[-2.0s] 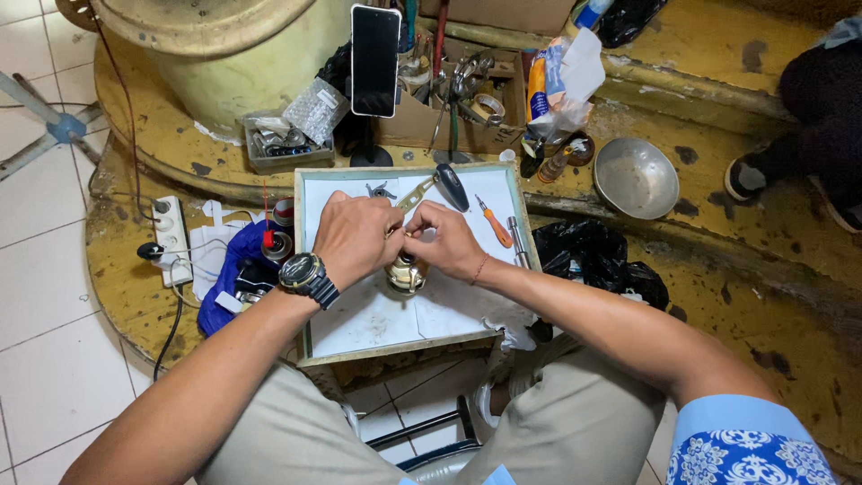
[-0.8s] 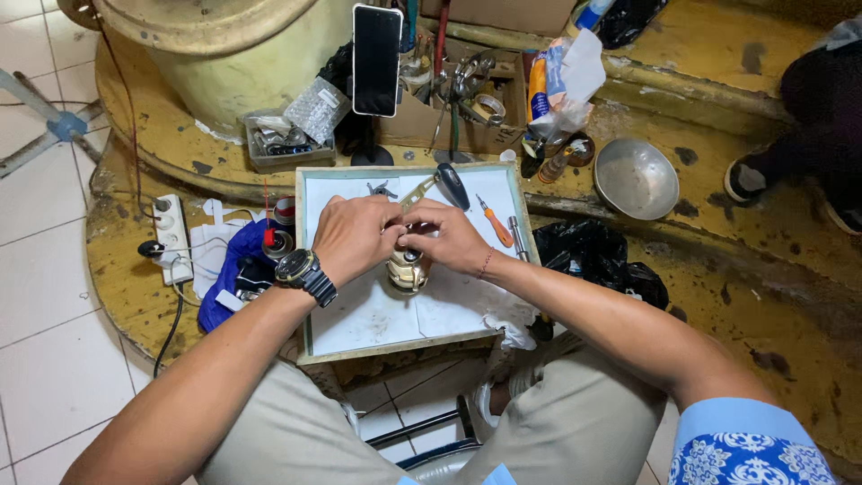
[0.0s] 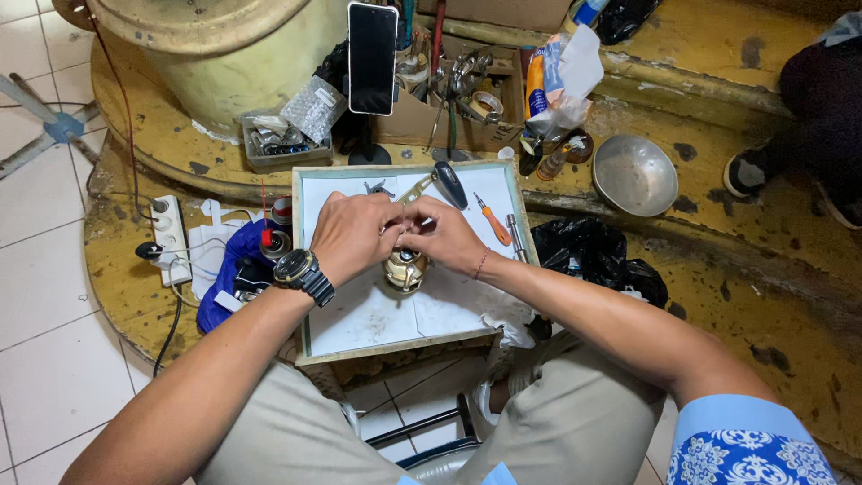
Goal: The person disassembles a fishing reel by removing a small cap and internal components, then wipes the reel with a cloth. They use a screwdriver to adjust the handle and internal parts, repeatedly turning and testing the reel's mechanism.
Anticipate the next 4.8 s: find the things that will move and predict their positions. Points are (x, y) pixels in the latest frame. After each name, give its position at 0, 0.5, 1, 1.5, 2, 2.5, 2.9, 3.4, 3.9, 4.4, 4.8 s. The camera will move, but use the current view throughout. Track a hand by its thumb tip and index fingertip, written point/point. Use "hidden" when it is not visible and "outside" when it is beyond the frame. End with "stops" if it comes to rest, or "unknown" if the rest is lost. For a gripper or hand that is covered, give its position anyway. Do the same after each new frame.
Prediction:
left hand: (397, 230)/(393, 237) (393, 230)/(391, 237) (397, 230)/(393, 234) (392, 228)/(392, 233) (396, 228)/(396, 232) (396, 228)/(391, 235) (397, 229)/(390, 237) (395, 274)/(401, 222) (408, 296)/(402, 225) stops

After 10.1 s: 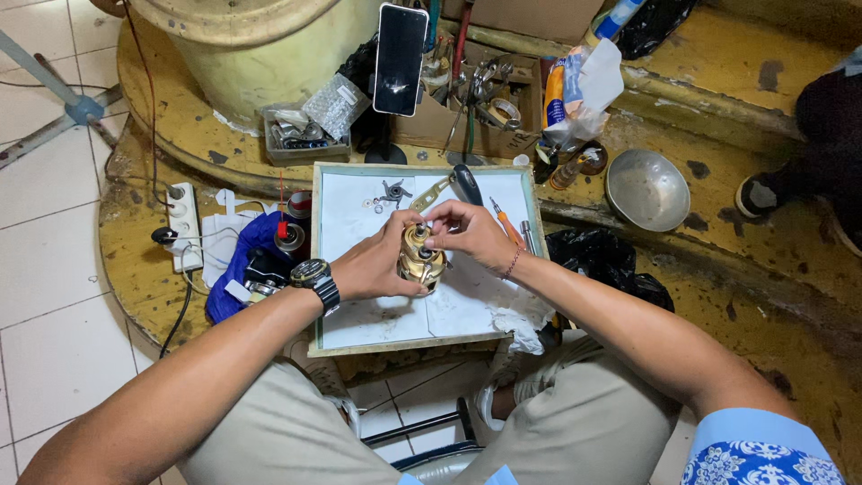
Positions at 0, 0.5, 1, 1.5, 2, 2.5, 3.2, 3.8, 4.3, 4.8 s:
gold fishing reel: (420, 257) (420, 257) (421, 259) (420, 258) (423, 261) (429, 263) (403, 266) stops
left hand: (425, 290)/(422, 221) (426, 291)/(421, 217) (425, 291)/(421, 216) (423, 295)/(421, 212) (427, 303)/(425, 215) (442, 289)/(440, 231) (395, 298)/(419, 248) (393, 295)/(423, 239) (388, 294)/(421, 239) (384, 293)/(420, 239)

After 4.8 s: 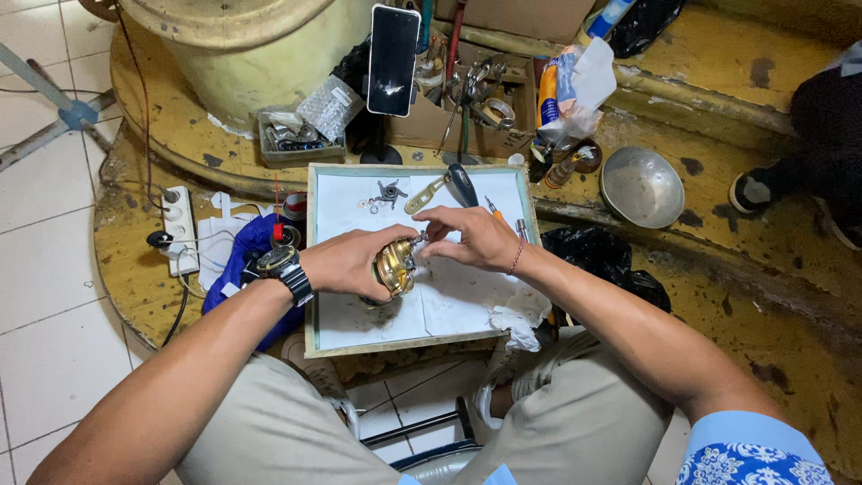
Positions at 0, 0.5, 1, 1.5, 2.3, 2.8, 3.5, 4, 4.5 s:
gold fishing reel: (393, 267) (394, 267) (394, 266) (393, 266) (393, 265) (391, 268) (398, 295) (402, 292) (403, 288)
left hand: (380, 292)/(416, 239) (381, 293)/(417, 237) (382, 293)/(416, 238) (382, 293)/(416, 239) (381, 294)/(415, 240) (377, 295)/(412, 242) (384, 318)/(421, 264) (393, 320)/(425, 253) (397, 313)/(431, 245)
right hand: (425, 250)/(415, 224) (425, 244)/(420, 231) (420, 248)/(409, 223) (422, 243)/(416, 229) (419, 242)/(412, 230) (434, 235)/(432, 234) (424, 238)/(426, 237) (351, 200)/(353, 198) (360, 191)/(356, 192)

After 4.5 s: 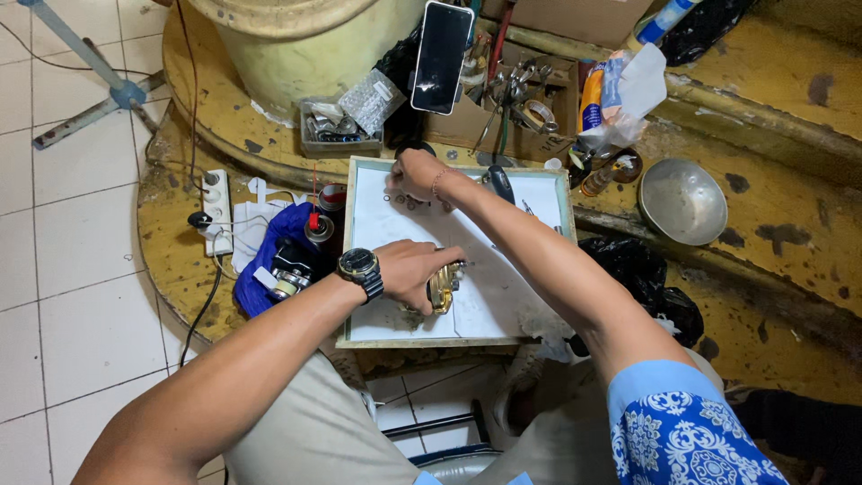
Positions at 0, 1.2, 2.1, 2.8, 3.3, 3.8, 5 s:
gold fishing reel: (438, 287) (437, 254) (447, 251) (453, 263) (451, 255) (447, 255) (452, 260)
crumpled white cloth: (544, 327) (544, 327) (495, 199) (485, 226) (481, 191) (501, 198) hidden
left hand: (430, 312)/(468, 246) (432, 291)/(464, 227) (445, 290)/(472, 215) (441, 289)/(474, 222) (448, 283)/(471, 217) (438, 292)/(471, 214) (429, 290)/(467, 210)
right hand: (397, 186)/(394, 187) (535, 259)/(537, 254) (520, 207)/(501, 203) (486, 219)/(483, 223) (494, 204)/(490, 195) (494, 223)/(499, 213) (479, 251)/(477, 233)

